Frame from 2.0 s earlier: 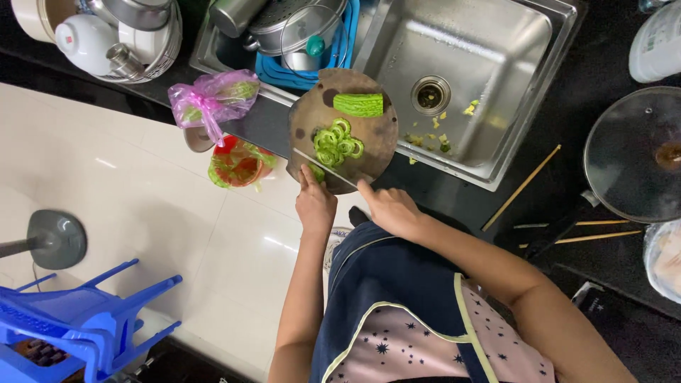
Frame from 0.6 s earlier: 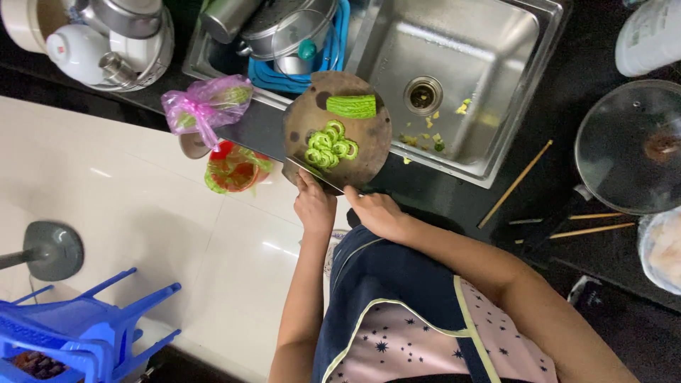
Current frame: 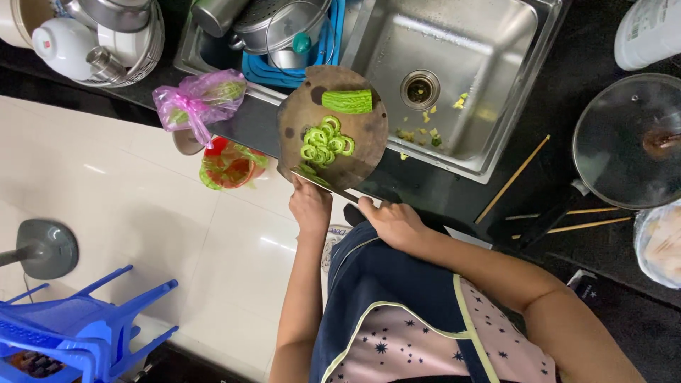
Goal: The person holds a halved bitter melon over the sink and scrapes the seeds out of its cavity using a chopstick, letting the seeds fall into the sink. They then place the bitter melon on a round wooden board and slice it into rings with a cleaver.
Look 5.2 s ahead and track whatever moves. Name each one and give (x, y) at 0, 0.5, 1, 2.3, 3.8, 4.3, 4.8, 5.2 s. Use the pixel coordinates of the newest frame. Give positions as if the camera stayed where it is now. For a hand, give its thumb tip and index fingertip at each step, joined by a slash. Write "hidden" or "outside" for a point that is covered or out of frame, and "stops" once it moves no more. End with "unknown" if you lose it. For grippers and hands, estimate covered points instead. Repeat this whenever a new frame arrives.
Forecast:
steel cleaver: (329, 188) (310, 179) (312, 177) (326, 178) (316, 175) (331, 178) (335, 167) (341, 161)
left hand: (318, 184)/(301, 170) (323, 184)/(295, 168) (321, 187)/(295, 166) (320, 187)/(297, 166) (323, 186)/(295, 164) stops
right hand: (374, 215)/(370, 204) (354, 205)/(352, 196) (355, 202)/(351, 193) (369, 209)/(361, 195) (358, 206)/(353, 194) (368, 203)/(368, 197) (371, 199)/(373, 191) (377, 197)/(378, 188)

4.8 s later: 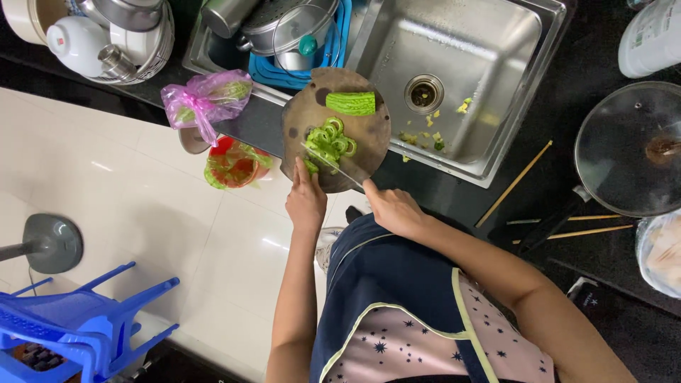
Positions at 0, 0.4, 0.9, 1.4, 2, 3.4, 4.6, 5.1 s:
steel cleaver: (336, 167) (342, 161) (330, 181) (334, 188) (325, 181) (307, 173) (328, 187) (327, 184)
left hand: (316, 176)/(295, 158) (314, 179)/(293, 161) (317, 178)/(296, 162) (320, 186)/(296, 166) stops
right hand: (372, 199)/(374, 191) (378, 197)/(378, 188) (377, 210)/(371, 200) (377, 215)/(374, 202) (367, 209)/(360, 198) (349, 203)/(348, 194) (372, 215)/(367, 202) (367, 213)/(362, 201)

